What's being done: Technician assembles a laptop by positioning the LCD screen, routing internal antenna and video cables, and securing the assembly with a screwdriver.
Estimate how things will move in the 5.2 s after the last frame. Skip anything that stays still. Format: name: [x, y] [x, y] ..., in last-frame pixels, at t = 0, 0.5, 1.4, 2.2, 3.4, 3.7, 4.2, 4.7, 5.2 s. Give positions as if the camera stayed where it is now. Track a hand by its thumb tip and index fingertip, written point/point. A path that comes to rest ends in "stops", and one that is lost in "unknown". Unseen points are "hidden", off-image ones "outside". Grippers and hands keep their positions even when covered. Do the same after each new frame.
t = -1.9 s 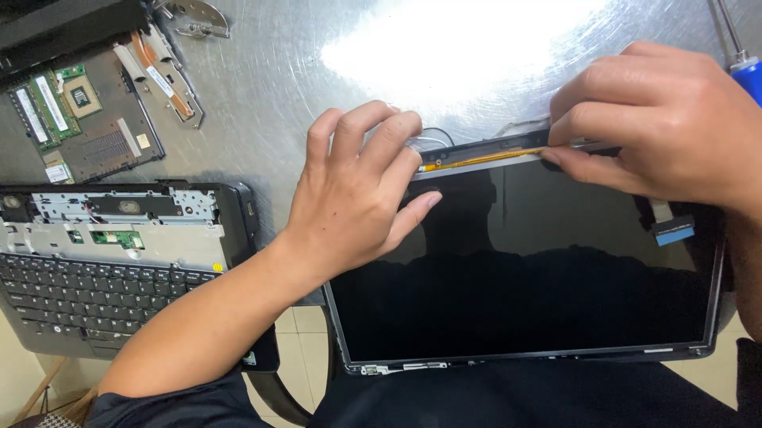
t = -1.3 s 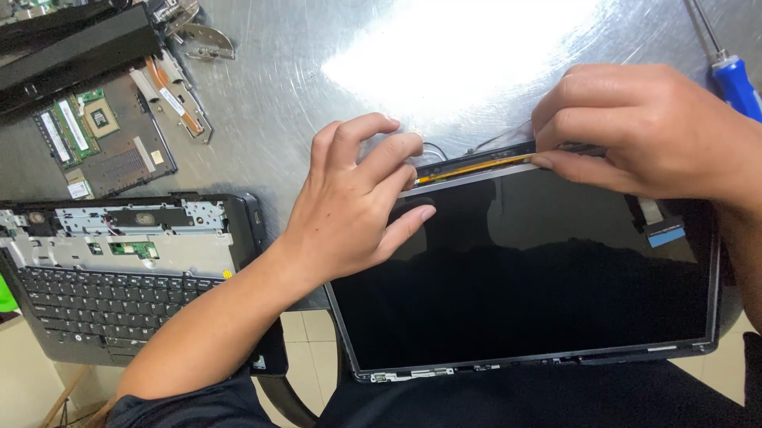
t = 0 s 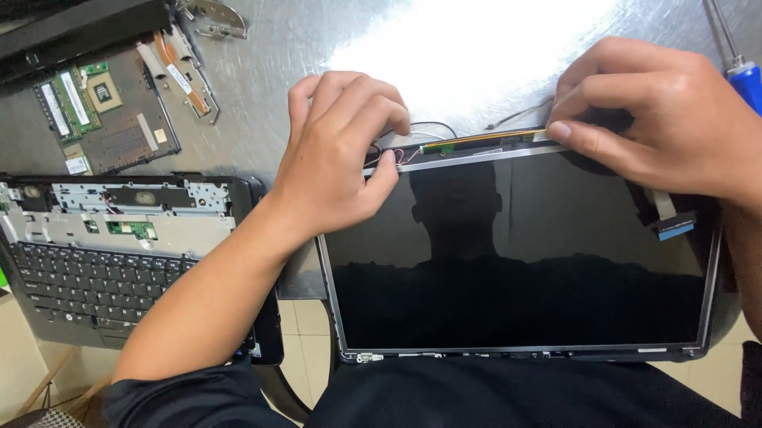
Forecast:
laptop LCD screen assembly: [518, 250] [510, 250] [509, 248] [503, 251] [514, 245] [501, 250] [495, 249] [504, 251] [505, 250]
left hand: [384, 155]/[395, 137] [392, 146]/[402, 132] [421, 153]/[425, 149] [372, 156]/[389, 120] [425, 157]/[399, 160] [324, 164]/[326, 161] [359, 200]/[315, 163] [372, 213]/[320, 183] [380, 226]/[340, 193]
right hand: [554, 127]/[558, 123] [546, 138]/[550, 123] [538, 131]/[562, 127] [546, 140]/[559, 124] [542, 141]/[553, 122] [543, 142]/[552, 123] [543, 133]/[549, 116] [541, 127]/[545, 117] [560, 122]/[565, 106]

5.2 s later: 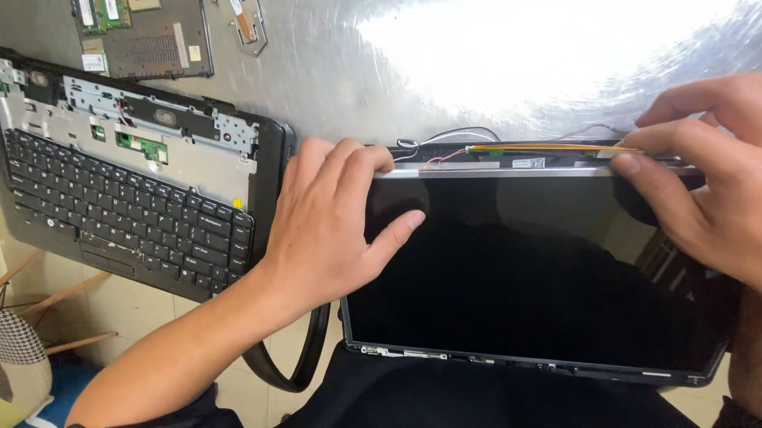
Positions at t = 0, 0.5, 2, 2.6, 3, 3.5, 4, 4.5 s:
narrow orange-taped inverter board: [569, 150] [556, 164] [557, 150] [555, 146] [556, 154] [558, 150] [560, 153] [566, 153]
left hand: [417, 214]/[384, 171] [414, 213]/[391, 168] [416, 181]/[396, 167] [424, 185]/[423, 162] [427, 208]/[434, 159] [440, 216]/[436, 155] [450, 211]/[449, 158] [467, 183]/[465, 154]
right hand: [622, 154]/[632, 139] [605, 161]/[598, 146] [610, 148]/[604, 142] [606, 146]/[596, 134] [608, 145]/[599, 141] [597, 153]/[592, 133] [603, 152]/[590, 139] [597, 157]/[579, 136]

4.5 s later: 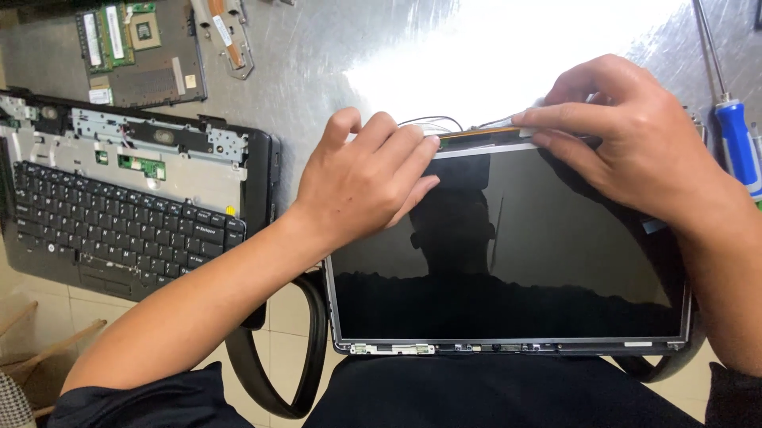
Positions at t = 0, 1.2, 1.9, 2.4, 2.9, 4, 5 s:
laptop LCD screen assembly: [502, 243] [501, 232] [500, 243] [498, 252] [506, 250] [506, 229] [515, 227]
narrow orange-taped inverter board: [510, 132] [499, 133] [495, 137] [490, 141] [497, 138] [500, 126] [507, 119]
left hand: [431, 170]/[423, 141] [422, 140]/[420, 142] [419, 143]/[416, 143] [414, 148]/[416, 144] [420, 142]/[429, 146] [430, 121]/[436, 121] [499, 191]/[508, 117]
right hand: [537, 135]/[518, 118] [543, 128]/[532, 127] [542, 130]/[533, 123] [540, 132]/[531, 128] [531, 126]/[544, 99] [535, 138]/[525, 127] [593, 113]/[606, 96]

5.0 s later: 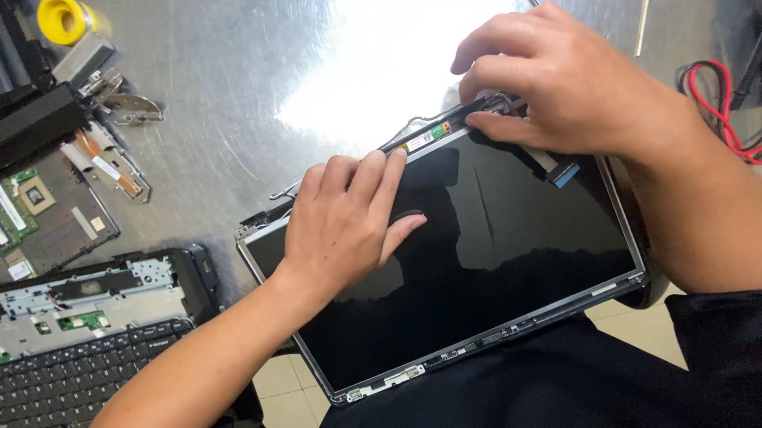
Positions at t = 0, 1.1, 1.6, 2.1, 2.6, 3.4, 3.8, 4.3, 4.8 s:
video cable with blue pull tab: [542, 159] [513, 143] [471, 136] [561, 96] [563, 101] [549, 67] [548, 68] [540, 96] [557, 73]
left hand: [423, 215]/[396, 150] [426, 212]/[410, 140] stops
right hand: [471, 117]/[474, 100] [496, 100]/[498, 102] [471, 117]/[455, 91] [477, 91]/[485, 89] [481, 95]/[485, 102] [495, 88]/[497, 80] [495, 94]/[497, 84] [459, 78]/[466, 83] [478, 104]/[479, 80]

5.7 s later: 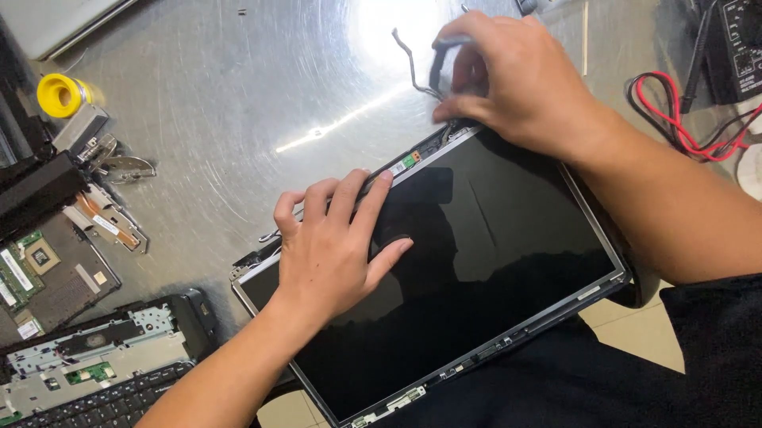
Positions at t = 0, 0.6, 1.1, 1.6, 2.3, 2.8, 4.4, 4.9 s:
laptop LCD screen assembly: [437, 279] [432, 278] [430, 271] [432, 264] [417, 273] [425, 283] [430, 268] [431, 268]
video cable with blue pull tab: [436, 74] [430, 59] [470, 62] stops
blue-handled screwdriver: [475, 29] [475, 29] [475, 29] [475, 29] [475, 29] [475, 29] outside outside
left hand: [407, 235]/[380, 178] [408, 236]/[382, 177] [406, 235]/[378, 178] [407, 235]/[374, 184] [429, 275]/[422, 209] [432, 274]/[423, 203] [435, 276]/[425, 197] [436, 275]/[426, 196]
right hand: [435, 121]/[446, 50] [443, 93]/[441, 83] outside [608, 38]/[655, 83] [625, 138]/[642, 129] [619, 126]/[640, 115] outside outside

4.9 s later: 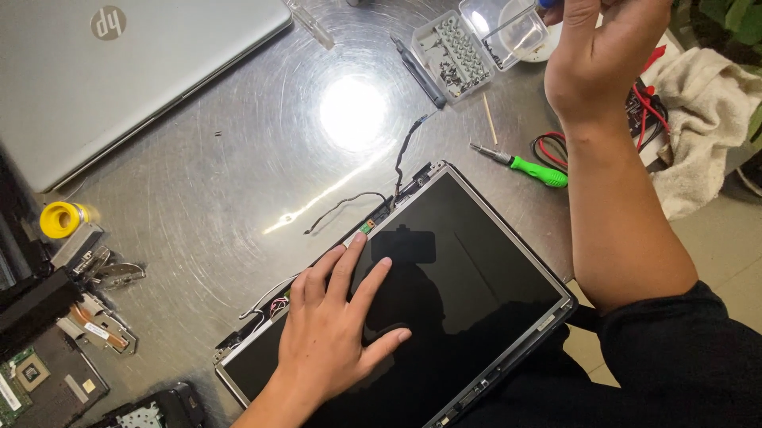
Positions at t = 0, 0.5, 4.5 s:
laptop LCD screen assembly: [400, 325] [400, 328] [367, 332]
blue-handled screwdriver: [543, 5] [552, 4] [436, 196]
left hand: [407, 330]/[385, 261] [407, 330]/[385, 262] [355, 301]/[318, 269]
right hand: outside outside [446, 147]/[458, 162]

